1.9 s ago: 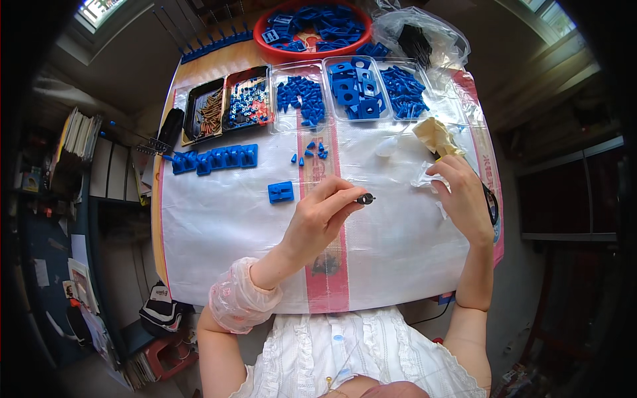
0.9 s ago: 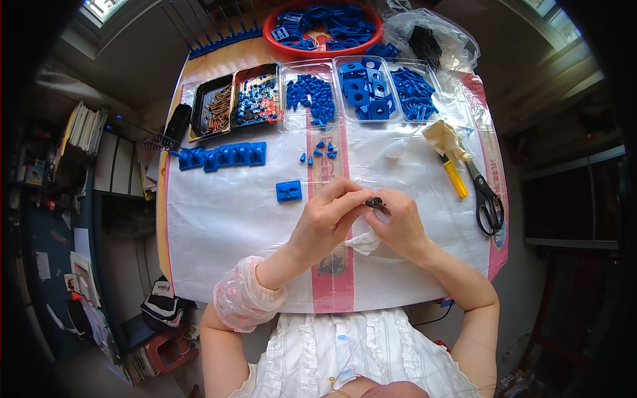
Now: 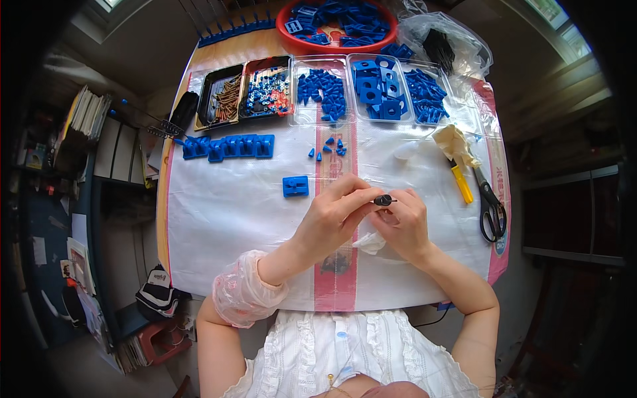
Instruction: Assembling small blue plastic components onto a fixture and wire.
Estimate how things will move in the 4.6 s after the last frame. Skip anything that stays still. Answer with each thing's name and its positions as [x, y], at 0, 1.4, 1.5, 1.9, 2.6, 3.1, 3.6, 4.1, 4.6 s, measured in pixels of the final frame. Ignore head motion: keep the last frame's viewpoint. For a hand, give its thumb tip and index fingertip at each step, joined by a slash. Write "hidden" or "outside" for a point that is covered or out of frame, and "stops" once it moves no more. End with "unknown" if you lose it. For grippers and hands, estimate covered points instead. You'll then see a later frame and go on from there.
thin metal rod with black coil spring: [383, 200] [388, 202] [389, 203] [386, 201] [387, 202] [396, 193] [396, 194] [400, 193] [394, 189]
crumpled white tissue: [371, 240] [389, 246] [391, 244] [394, 249] [465, 213] stops
small blue plastic cone: [312, 153] [312, 153] [312, 153] [312, 153] [312, 153] [312, 153] [312, 153] [334, 154] [364, 157]
left hand: [371, 207]/[381, 192] [374, 207]/[386, 194] [374, 207]/[387, 194] [373, 206]/[387, 194] [379, 209]/[385, 194] [341, 184]/[347, 172] [306, 153]/[310, 144] [308, 148]/[309, 142] [350, 144]/[364, 153]
right hand: [373, 210]/[379, 211] [383, 211]/[383, 206] [384, 207]/[384, 203] [396, 213]/[395, 210] [385, 215]/[385, 193] [385, 202]/[388, 188] stops

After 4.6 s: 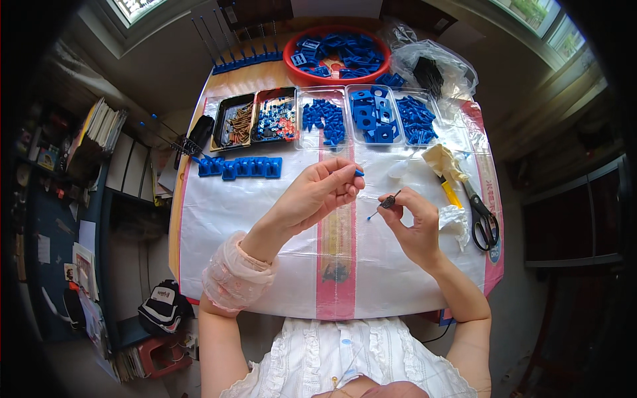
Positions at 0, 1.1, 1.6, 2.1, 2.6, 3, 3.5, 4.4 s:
small blue plastic cone: [358, 173] [371, 168] [368, 165] [369, 167] [365, 164] stops
left hand: [347, 163]/[360, 171] [363, 172]/[371, 161] [360, 168]/[368, 155] [357, 163]/[371, 159] [357, 162]/[370, 161] [354, 157]/[366, 164] [355, 160]/[366, 165] [355, 159]/[368, 158]

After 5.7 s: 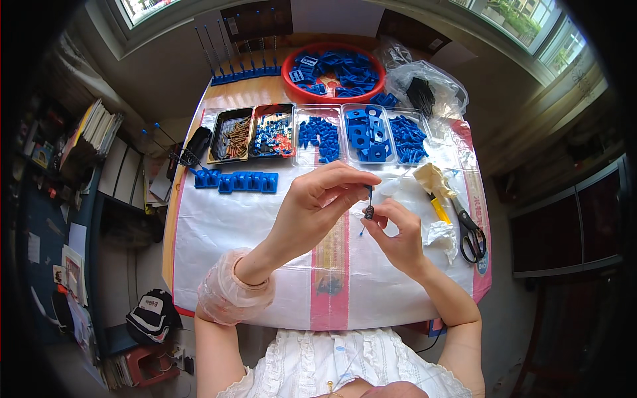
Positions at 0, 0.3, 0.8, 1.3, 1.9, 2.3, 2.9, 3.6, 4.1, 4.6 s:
thin metal rod with black coil spring: [369, 213] [368, 213] [368, 213] [367, 212] [367, 211] [368, 211] [373, 211] [375, 207] [383, 216] [388, 226]
small blue plastic cone: [369, 188] [369, 189] [368, 192] [368, 192] [368, 191] [371, 195] [376, 201] [379, 198] [391, 210] [402, 226]
left hand: [363, 197]/[377, 180] [362, 196]/[376, 182] [362, 200]/[376, 185] [362, 202]/[375, 189] [361, 199]/[375, 185] [364, 201]/[379, 186] [369, 208]/[386, 186] [358, 208]/[363, 187] [353, 257]/[356, 249] [355, 265]/[353, 261]

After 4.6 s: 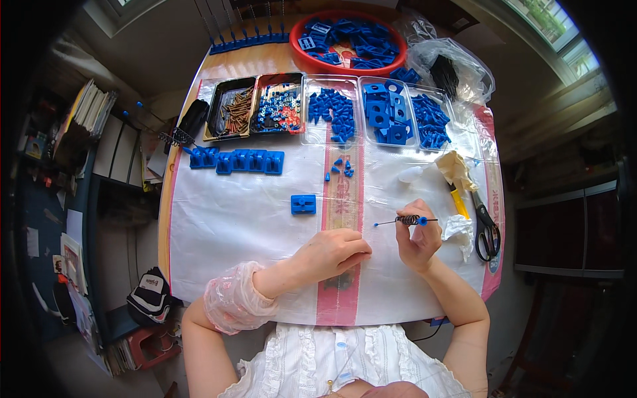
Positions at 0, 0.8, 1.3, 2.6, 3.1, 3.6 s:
small blue plastic cone: [422, 221] [425, 217] [424, 212] stops

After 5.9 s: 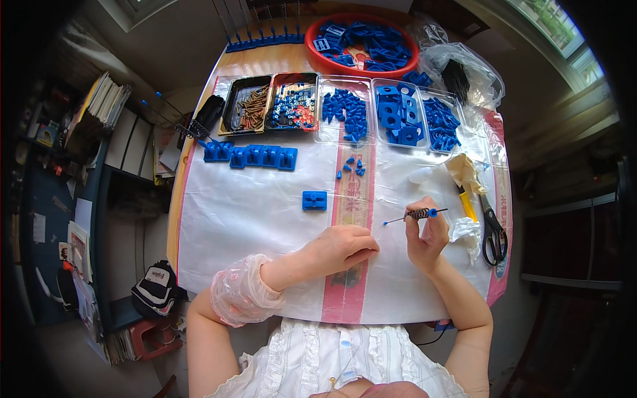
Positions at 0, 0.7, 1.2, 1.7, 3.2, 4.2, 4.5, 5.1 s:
thin metal rod with black coil spring: [418, 214] [417, 216] [421, 205] [412, 199] [450, 198] [392, 222] stops
small blue plastic cone: [433, 212] [431, 215] [437, 200] [404, 188] [464, 181] [375, 220] stops
small white glue bottle: [419, 176] [419, 176] [419, 176] [419, 176] [419, 176] [419, 176] [419, 176] [433, 179]
left hand: [372, 254]/[374, 250] [373, 255]/[374, 250] [372, 254]/[374, 249] [372, 253]/[374, 249] [377, 247]/[380, 239] [306, 210]/[304, 182] [310, 211]/[306, 188] [317, 208]/[315, 186]
right hand: [405, 212]/[411, 210] [404, 215]/[409, 211] [409, 207]/[413, 204] [417, 204]/[417, 197] [434, 211]/[433, 197] [406, 229]/[409, 222] [429, 193]/[440, 172] [422, 182]/[427, 174]

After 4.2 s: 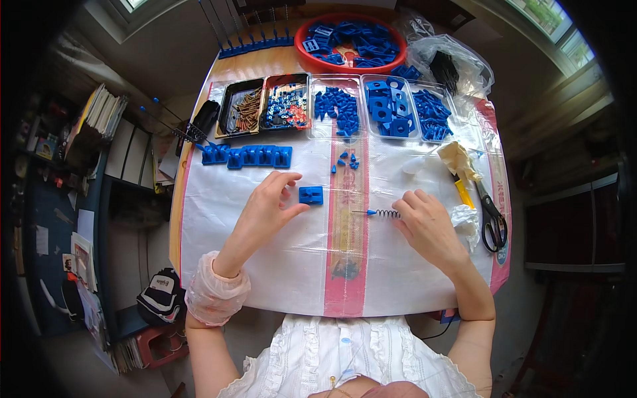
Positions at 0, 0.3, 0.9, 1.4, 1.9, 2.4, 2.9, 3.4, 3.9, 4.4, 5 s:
small white glue bottle: [413, 167] [413, 167] [427, 168] [417, 181] [414, 192] [406, 199] stops
left hand: [303, 206]/[300, 178] [307, 207]/[303, 185] [314, 204]/[311, 182] stops
right hand: [404, 219]/[405, 212] [424, 183]/[434, 162] [415, 171]/[421, 164] [416, 184]/[411, 178] [407, 191]/[408, 191] [398, 199]/[401, 201] stops

